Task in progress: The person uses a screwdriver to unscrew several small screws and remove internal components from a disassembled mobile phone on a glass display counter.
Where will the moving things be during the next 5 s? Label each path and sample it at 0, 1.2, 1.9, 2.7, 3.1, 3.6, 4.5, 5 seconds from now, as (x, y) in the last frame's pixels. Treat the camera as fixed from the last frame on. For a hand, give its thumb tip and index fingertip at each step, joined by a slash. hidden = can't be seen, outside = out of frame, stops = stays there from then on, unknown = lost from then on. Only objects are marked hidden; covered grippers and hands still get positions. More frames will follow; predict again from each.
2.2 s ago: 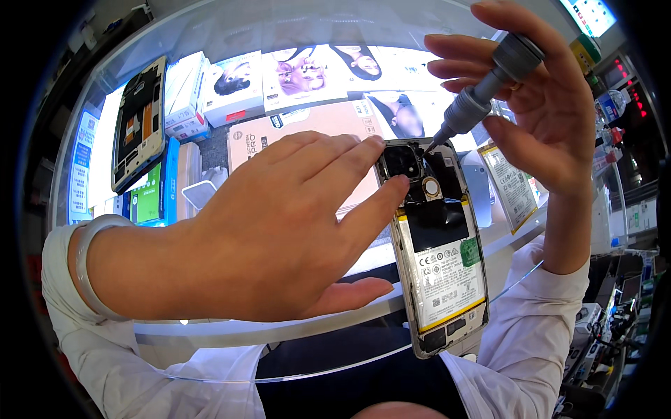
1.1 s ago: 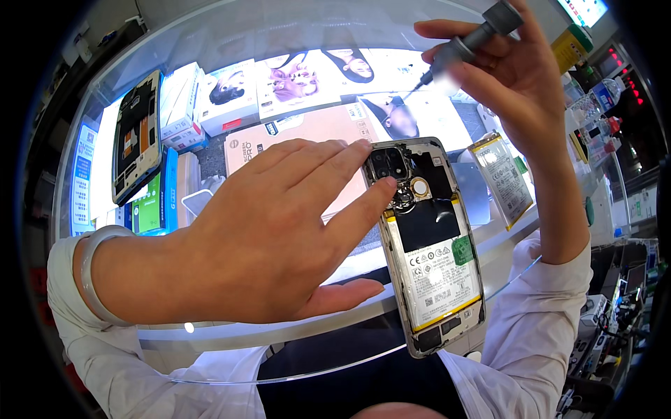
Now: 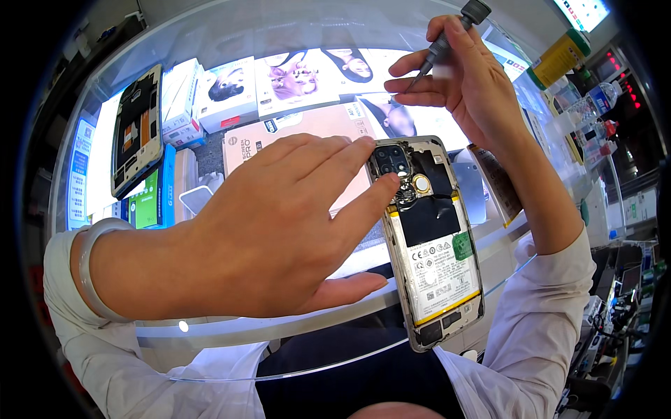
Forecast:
gray precision screwdriver: (442, 45) (457, 68) (456, 74) (456, 79) (456, 77) (458, 82) stops
right hand: (454, 23)/(424, 35) (416, 99)/outside (417, 122)/(458, 9) (452, 120)/(466, 7) (457, 120)/(459, 12) (458, 126)/(460, 5) (462, 141)/(460, 3) (448, 137)/(451, 6)

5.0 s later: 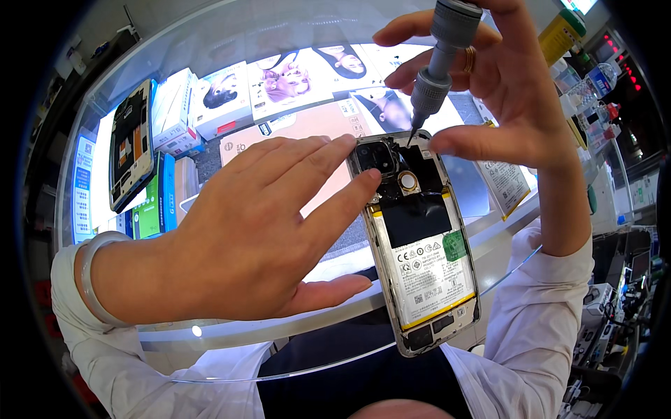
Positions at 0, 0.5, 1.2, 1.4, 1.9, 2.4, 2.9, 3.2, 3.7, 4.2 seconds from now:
gray precision screwdriver: (439, 69) (441, 59) (430, 32) (422, 32) (425, 30) (423, 30) (464, 26) (444, 54) (444, 58) (445, 64)
left hand: (348, 281)/(369, 177) (350, 284)/(366, 179) (346, 279)/(371, 177) (343, 278)/(370, 177) (347, 277)/(373, 177) (345, 278)/(371, 179) (344, 278)/(368, 182) (344, 280)/(366, 184) (350, 285)/(370, 201) (354, 288)/(369, 204)
right hand: (431, 128)/outside (428, 110)/outside (419, 21)/(420, 14) (409, 22)/(415, 11) (413, 16)/(420, 10) (412, 17)/(419, 4) (448, 22)/outside (412, 94)/outside (410, 97)/outside (408, 117)/outside

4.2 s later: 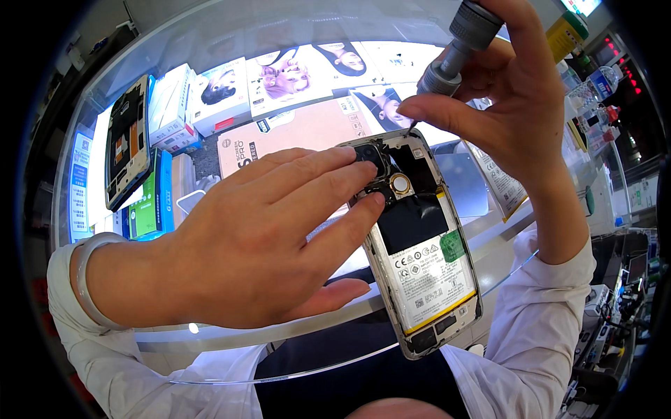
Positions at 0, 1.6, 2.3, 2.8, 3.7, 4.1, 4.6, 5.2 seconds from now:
gray precision screwdriver: (451, 63) (447, 58) (453, 63) (442, 38) (430, 22) (433, 21) (463, 45) (454, 58)
right hand: (412, 116)/outside (438, 118)/outside (445, 110)/outside (432, 67)/outside (407, 32)/(411, 21) (414, 25)/(423, 14) (448, 60)/outside (430, 92)/outside

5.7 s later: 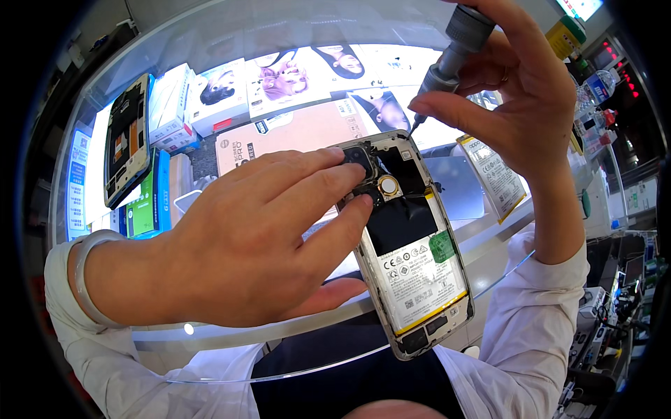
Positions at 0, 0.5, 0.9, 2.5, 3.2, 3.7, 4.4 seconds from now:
right hand: (422, 112)/(431, 2) (434, 106)/outside (435, 113)/outside (435, 107)/outside (432, 115)/outside (421, 94)/outside (440, 101)/outside

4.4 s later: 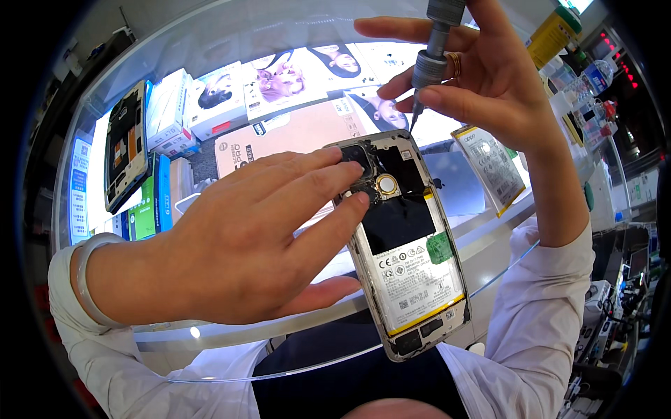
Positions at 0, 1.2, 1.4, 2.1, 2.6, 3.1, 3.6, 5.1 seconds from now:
gray precision screwdriver: (433, 56) (433, 49) (429, 51) (449, 65) (457, 49) (424, 102) (407, 116) (446, 222)
opened phone with exposed white battery: (402, 242) (401, 240) (400, 240) (400, 244) (400, 244) (402, 241) (399, 243) (403, 265)
left hand: (343, 286)/(358, 202) (343, 284)/(355, 201) (343, 284)/(356, 202) (347, 199)/(342, 185) (329, 245)/(332, 228) (330, 248)/(331, 233) (330, 245)/(329, 233) (339, 151)/(393, 167)
right hand: (430, 94)/outside (424, 81)/outside (420, 82)/outside (425, 113)/outside (427, 68)/outside (407, 131)/(412, 111) (410, 131)/(402, 114) (372, 185)/(367, 150)

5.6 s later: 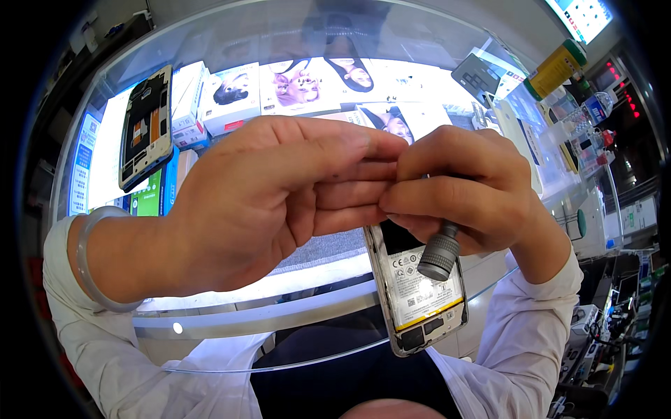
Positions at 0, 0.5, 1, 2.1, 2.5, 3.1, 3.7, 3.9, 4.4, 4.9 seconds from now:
gray precision screwdriver: (442, 246) (451, 249) (457, 70) (483, 92) (476, 94) (483, 93) (476, 94) (481, 94) (462, 94) (469, 75)
opened phone with exposed white battery: (413, 262) (413, 262) (413, 248) stops
left hand: (346, 122)/(404, 146) (347, 122)/(401, 139) (359, 290)/(401, 252) (360, 299)/(379, 237) (360, 299)/(382, 237) stops
right hand: (393, 224)/(392, 202) (398, 216)/(402, 194) (427, 76)/(433, 64) (448, 125)/(469, 65) (426, 117)/(463, 60) (436, 106)/(471, 55) (431, 96)/(437, 83) (445, 78)/(429, 83) (449, 70)/(413, 87) (462, 52)/(420, 61)

